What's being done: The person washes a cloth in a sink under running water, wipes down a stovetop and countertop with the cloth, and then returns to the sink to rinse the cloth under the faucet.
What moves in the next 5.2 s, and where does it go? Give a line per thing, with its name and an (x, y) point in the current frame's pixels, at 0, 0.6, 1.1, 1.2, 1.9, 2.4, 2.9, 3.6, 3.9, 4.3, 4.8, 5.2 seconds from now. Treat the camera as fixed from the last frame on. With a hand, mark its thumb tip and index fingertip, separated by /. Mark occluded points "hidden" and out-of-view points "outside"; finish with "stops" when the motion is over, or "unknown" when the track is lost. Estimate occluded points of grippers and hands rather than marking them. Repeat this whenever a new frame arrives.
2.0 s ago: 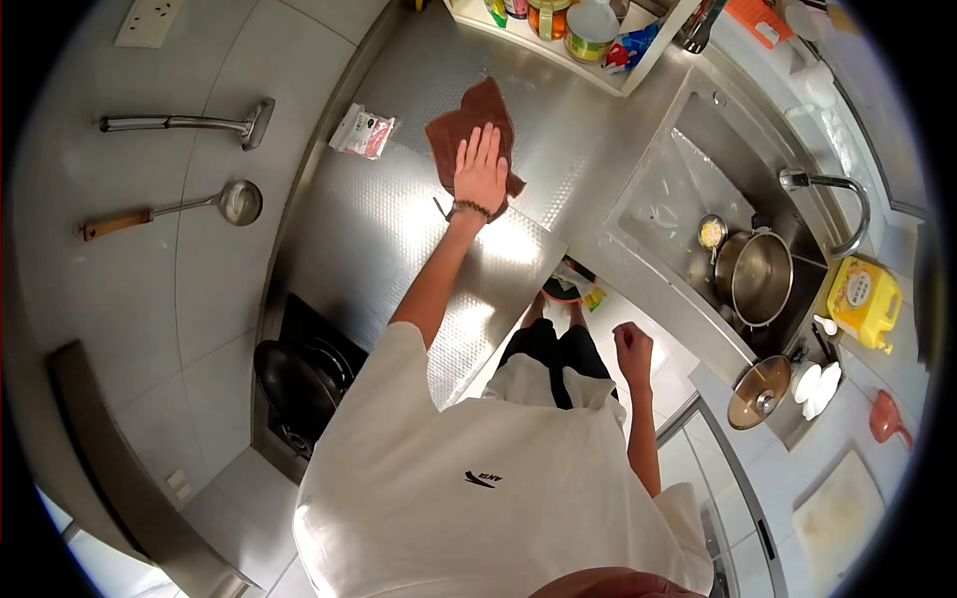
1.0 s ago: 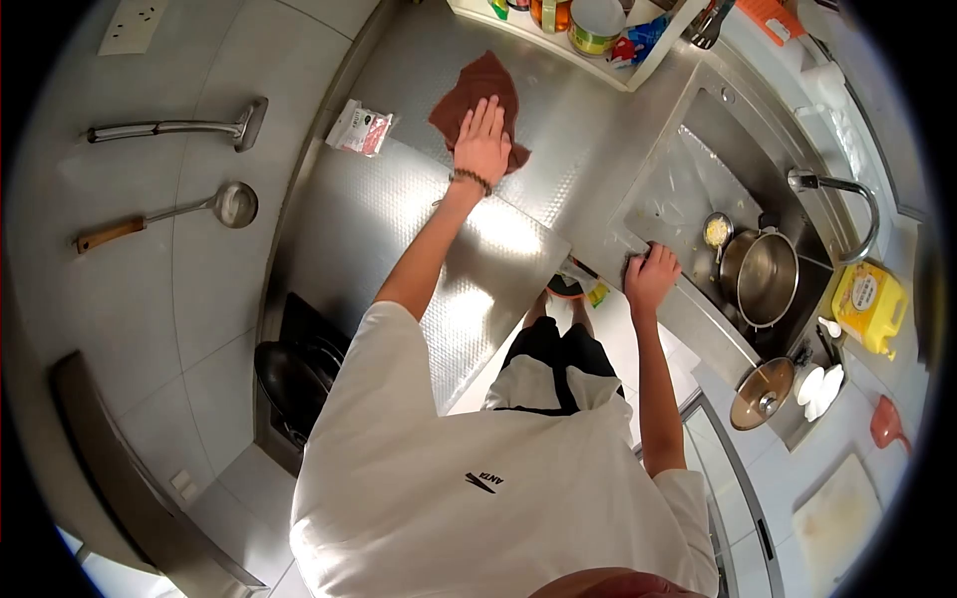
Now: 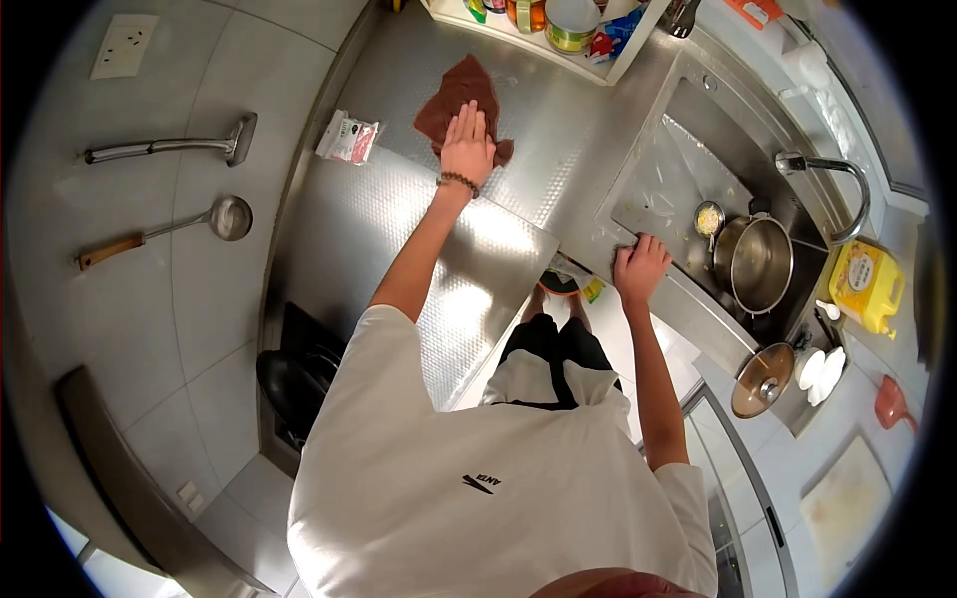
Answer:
brown cloth: (462, 112) (434, 131) (455, 98) (470, 119) (473, 105) (446, 98) (566, 157) (550, 120) (580, 191) (476, 146) (393, 62) (448, 75)
left hand: (488, 137)/(479, 109) (448, 132)/(433, 108) (481, 107)/(473, 80) (493, 139)/(490, 108) (497, 103)/(486, 75) (465, 82)/(447, 61) (580, 188)/(597, 166) (575, 143)/(587, 121) (591, 236)/(609, 213) (495, 145)/(495, 120) (403, 40)/(389, 28) (474, 90)/(477, 64)

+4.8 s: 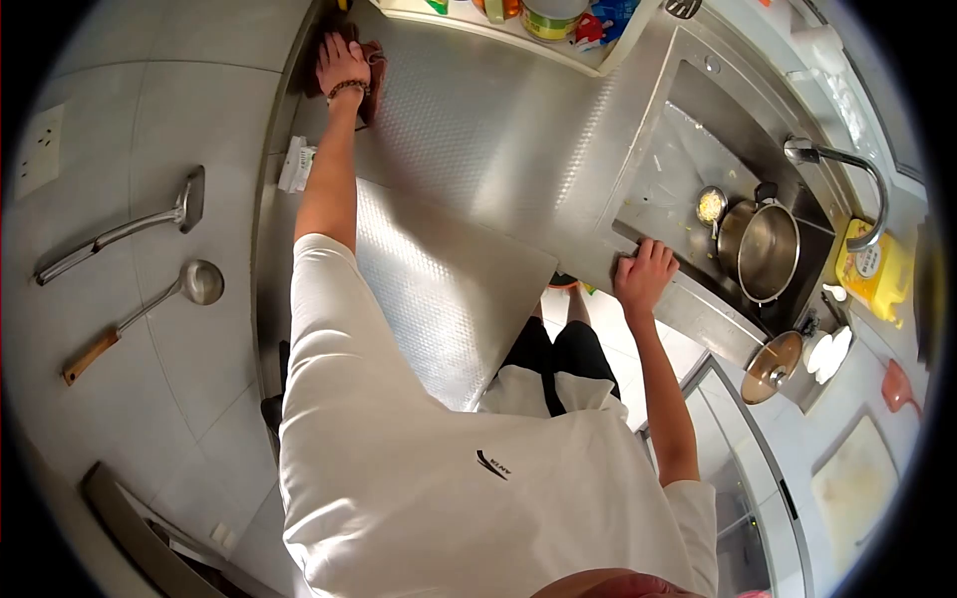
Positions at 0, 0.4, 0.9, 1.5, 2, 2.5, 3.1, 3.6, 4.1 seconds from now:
brown cloth: (347, 72) (410, 83) (419, 70) (631, 101) (633, 116) (586, 225) (488, 128) (452, 170) (441, 227)
left hand: (355, 46)/(337, 33) (443, 97)/(443, 66) (463, 64)/(450, 36) (662, 112)/(672, 84) (659, 160)/(671, 133) (603, 276)/(620, 244) (504, 124)/(507, 93) (480, 180)/(468, 146) (454, 223)/(445, 190)

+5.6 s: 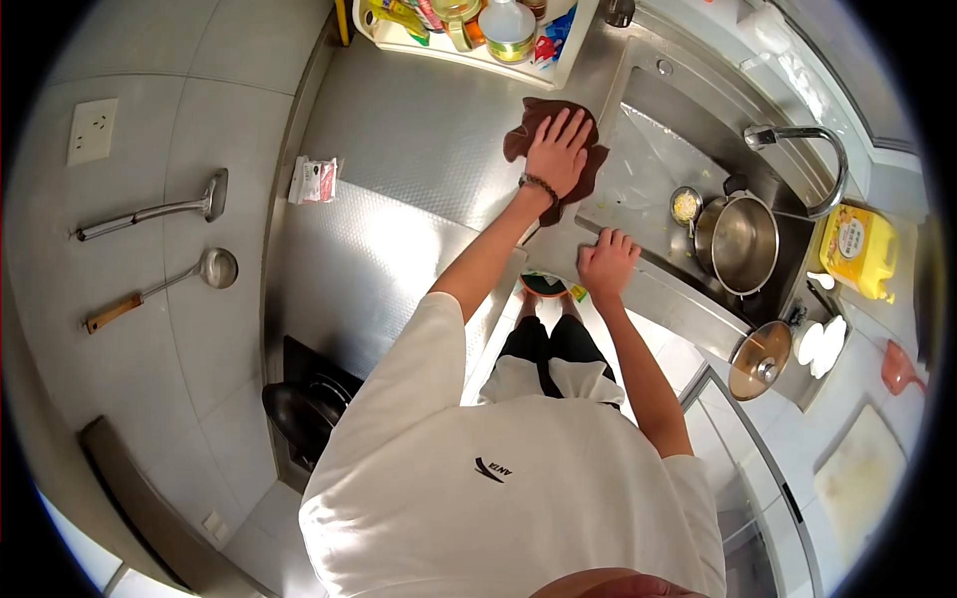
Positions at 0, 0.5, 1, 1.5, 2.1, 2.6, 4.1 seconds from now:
brown cloth: (555, 151) (458, 111) (362, 97) (395, 84) (558, 127) (492, 196) (525, 242)
left hand: (584, 152)/(589, 124) (477, 96)/(471, 69) (365, 75)/(351, 59) (428, 77)/(412, 56) (588, 139)/(600, 113) (503, 225)/(514, 195) (506, 236)/(521, 221)
right hand: (592, 246)/(605, 240) (593, 246)/(604, 240) (591, 245)/(602, 238) (590, 246)/(601, 240) (592, 246)/(603, 241) (591, 247)/(603, 240) (662, 259)/(664, 246)

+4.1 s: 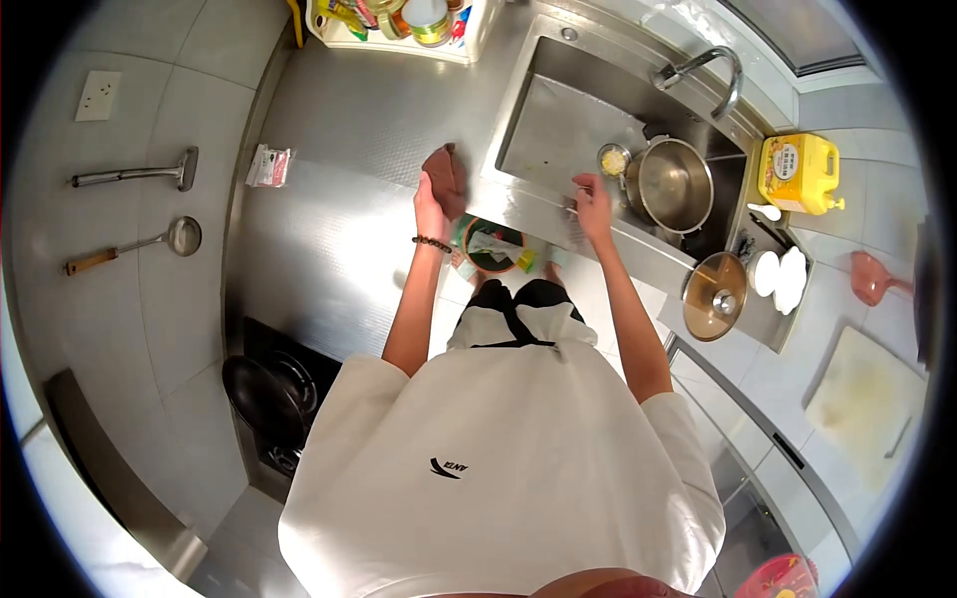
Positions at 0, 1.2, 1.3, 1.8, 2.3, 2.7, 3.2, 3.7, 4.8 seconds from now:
brown cloth: (444, 179) (653, 144) (657, 136) (656, 140) (671, 161) (658, 159) (649, 139) (645, 150) (644, 149)
left hand: (425, 172)/(441, 164) (651, 131)/(647, 131) (658, 134)/(650, 130) (639, 126)/(647, 137) (671, 132)/(657, 141) (661, 143)/(646, 149) (651, 132)/(650, 131) (639, 138)/(638, 152) (629, 138)/(634, 144)
right hand: (580, 189)/(580, 178) (658, 140)/(645, 140) (668, 141)/(648, 141) (664, 148)/(659, 140) (686, 167)/(682, 163) (666, 145)/(647, 140) (636, 136)/(630, 131) (650, 124)/(636, 131) (659, 138)/(657, 151)

